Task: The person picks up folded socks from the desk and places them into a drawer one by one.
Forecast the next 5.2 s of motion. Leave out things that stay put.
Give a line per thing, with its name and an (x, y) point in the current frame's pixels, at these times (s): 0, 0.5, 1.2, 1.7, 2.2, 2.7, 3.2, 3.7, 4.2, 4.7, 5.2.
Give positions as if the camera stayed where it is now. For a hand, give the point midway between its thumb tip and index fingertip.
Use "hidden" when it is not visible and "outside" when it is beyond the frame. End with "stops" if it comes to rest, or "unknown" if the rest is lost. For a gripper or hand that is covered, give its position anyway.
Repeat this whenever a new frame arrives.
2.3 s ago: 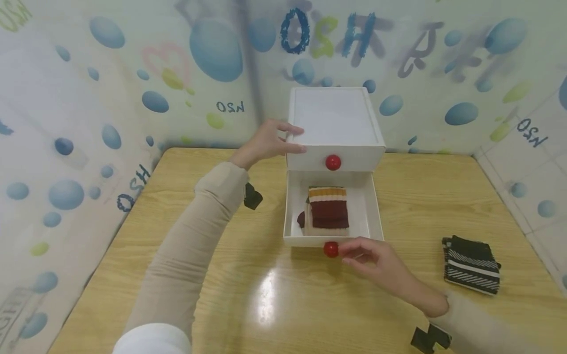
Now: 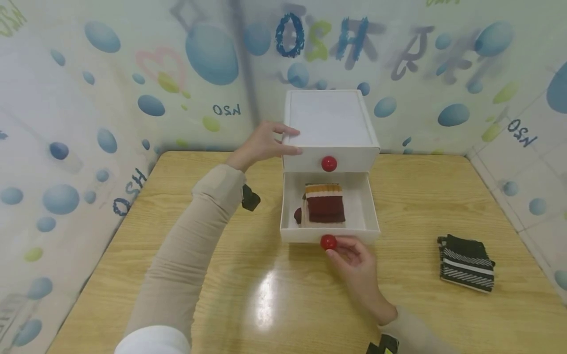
white drawer with red knob: (330, 235) (329, 225) (327, 197) (326, 186) (326, 182) stops
right hand: (326, 248) (327, 236) (324, 205) (324, 191) (324, 186) (323, 187) (321, 201) (317, 202) (317, 201) (316, 202) (318, 207)

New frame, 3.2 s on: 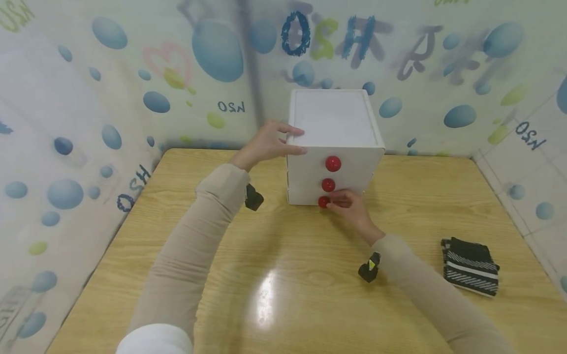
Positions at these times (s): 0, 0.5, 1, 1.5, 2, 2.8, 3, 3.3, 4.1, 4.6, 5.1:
white drawer with red knob: (325, 198) (325, 198) (325, 197) (325, 197) (326, 202) (326, 227) (326, 233) (327, 241) (328, 252) stops
right hand: (324, 200) (320, 202) (320, 201) (319, 202) (321, 207) (321, 233) (323, 239) (324, 247) (325, 260) (326, 264) (356, 264)

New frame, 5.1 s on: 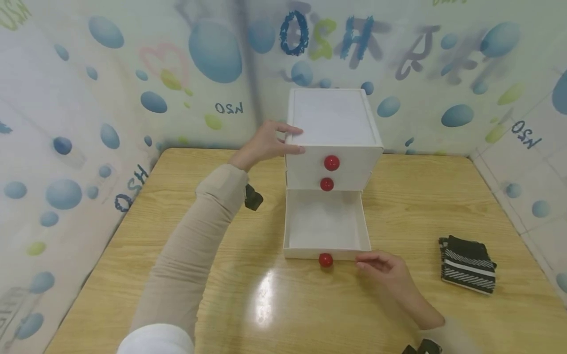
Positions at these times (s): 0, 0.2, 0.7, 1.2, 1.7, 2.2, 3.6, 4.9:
right hand: (355, 263) (385, 254) (439, 233) (471, 232) (472, 236) (468, 239) (467, 246) (468, 248)

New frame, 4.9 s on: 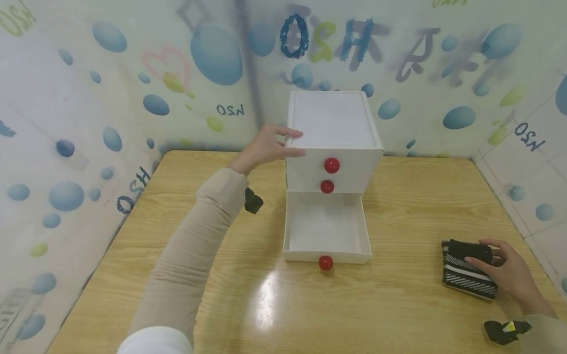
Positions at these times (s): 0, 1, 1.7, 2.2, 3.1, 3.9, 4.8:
folded black socks with white stripes: (470, 269) (470, 267) (461, 244) (438, 232) (379, 220) (338, 222) (326, 226)
right hand: (470, 251) (473, 246) (470, 222) (443, 211) (378, 199) (337, 203) (325, 207)

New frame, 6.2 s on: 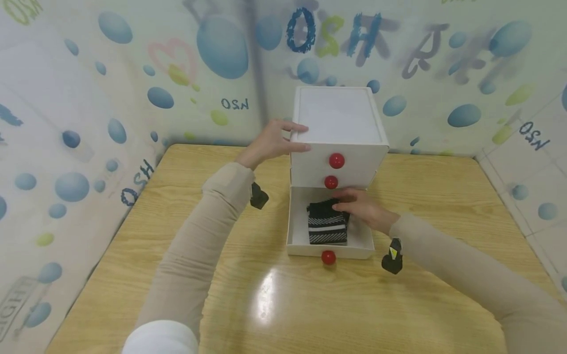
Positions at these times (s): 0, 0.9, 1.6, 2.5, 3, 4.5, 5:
white drawer with red knob: (330, 252) (330, 252) (330, 252) (330, 252) (329, 250) (331, 218) (329, 204)
right hand: (330, 202) (345, 215) (336, 263) (329, 264) (326, 262) (328, 225) (326, 211)

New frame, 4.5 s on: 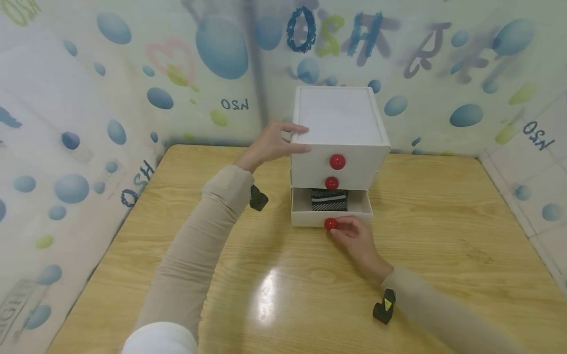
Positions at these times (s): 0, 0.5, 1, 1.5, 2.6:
white drawer with red knob: (332, 219) (329, 205) (328, 198) stops
right hand: (329, 227) (327, 212) (326, 204) stops

